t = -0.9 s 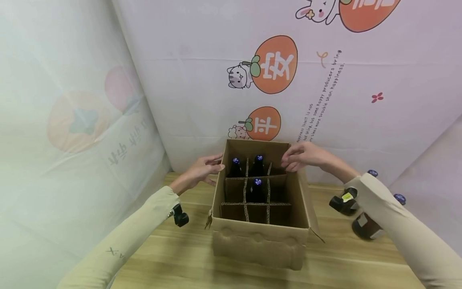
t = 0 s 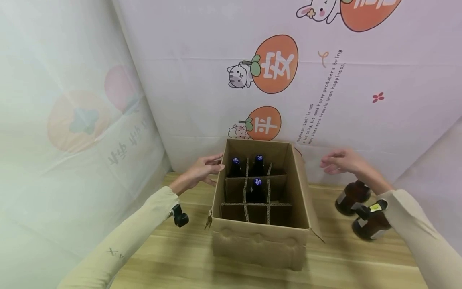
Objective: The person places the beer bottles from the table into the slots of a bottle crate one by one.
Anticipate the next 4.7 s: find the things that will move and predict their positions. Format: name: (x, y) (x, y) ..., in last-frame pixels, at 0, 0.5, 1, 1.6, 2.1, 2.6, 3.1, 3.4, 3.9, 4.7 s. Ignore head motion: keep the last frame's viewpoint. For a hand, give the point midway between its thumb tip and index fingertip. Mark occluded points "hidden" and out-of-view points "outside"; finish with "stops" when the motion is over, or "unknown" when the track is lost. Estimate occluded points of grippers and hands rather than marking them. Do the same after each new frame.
brown beer bottle with blue cap: (354, 197) (354, 197) (354, 197) (351, 195) (332, 192) (331, 192) (330, 191) (328, 193) (322, 196) (321, 188)
right hand: (328, 160) (346, 161) (360, 162) (374, 174) (352, 170) (346, 169) (344, 168) (344, 168) (337, 169) (336, 156)

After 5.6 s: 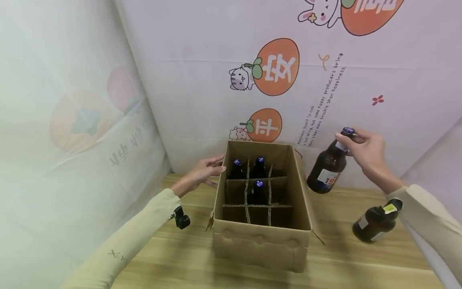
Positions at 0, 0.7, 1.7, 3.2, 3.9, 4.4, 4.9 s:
brown beer bottle with blue cap: (328, 165) (318, 146) (282, 156) (242, 173) (236, 189) (234, 192) (234, 193)
right hand: (345, 133) (330, 111) (290, 121) (247, 141) (235, 174) (235, 186) (236, 179)

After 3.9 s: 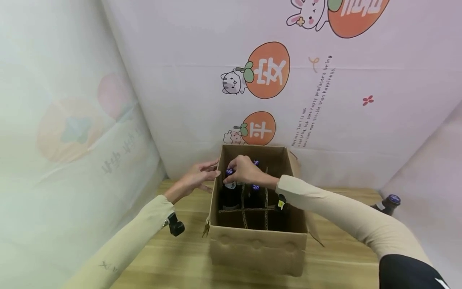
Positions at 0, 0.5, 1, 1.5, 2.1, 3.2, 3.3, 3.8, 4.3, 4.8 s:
right hand: (229, 177) (230, 189) (230, 182) (233, 178) (249, 169) (287, 159) (292, 158) (318, 156) (361, 161) (382, 179)

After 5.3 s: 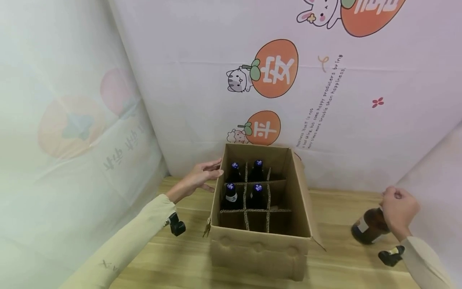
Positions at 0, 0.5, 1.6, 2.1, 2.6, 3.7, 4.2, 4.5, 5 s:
brown beer bottle with blue cap: (373, 225) (356, 212) (344, 204) (337, 204) (334, 203) (338, 206) (345, 199) (349, 196) (376, 183)
right hand: (393, 190) (371, 178) (345, 181) (343, 183) (341, 183) (342, 178) (350, 166) (352, 157) (358, 137)

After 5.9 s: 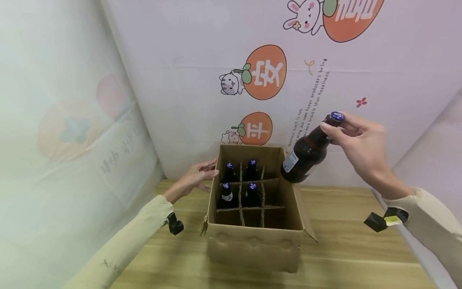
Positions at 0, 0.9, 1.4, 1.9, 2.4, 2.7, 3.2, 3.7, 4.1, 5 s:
brown beer bottle with blue cap: (308, 152) (260, 187) (257, 196) (257, 199) (254, 200) (260, 198) (257, 199) (255, 200) (259, 200) (251, 208)
right hand: (329, 122) (268, 151) (268, 162) (270, 170) (265, 175) (275, 167) (269, 170) (263, 173) (270, 171) (252, 192)

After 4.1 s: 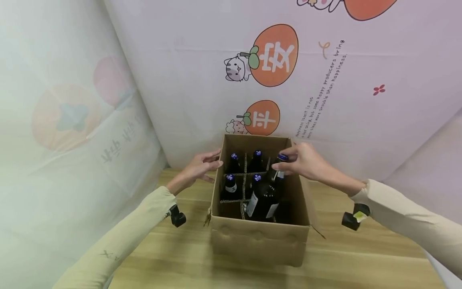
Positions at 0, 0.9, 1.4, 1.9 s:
brown beer bottle with blue cap: (266, 195) (257, 204) (259, 214) hidden
right hand: (278, 165) (258, 187) (261, 212) unknown

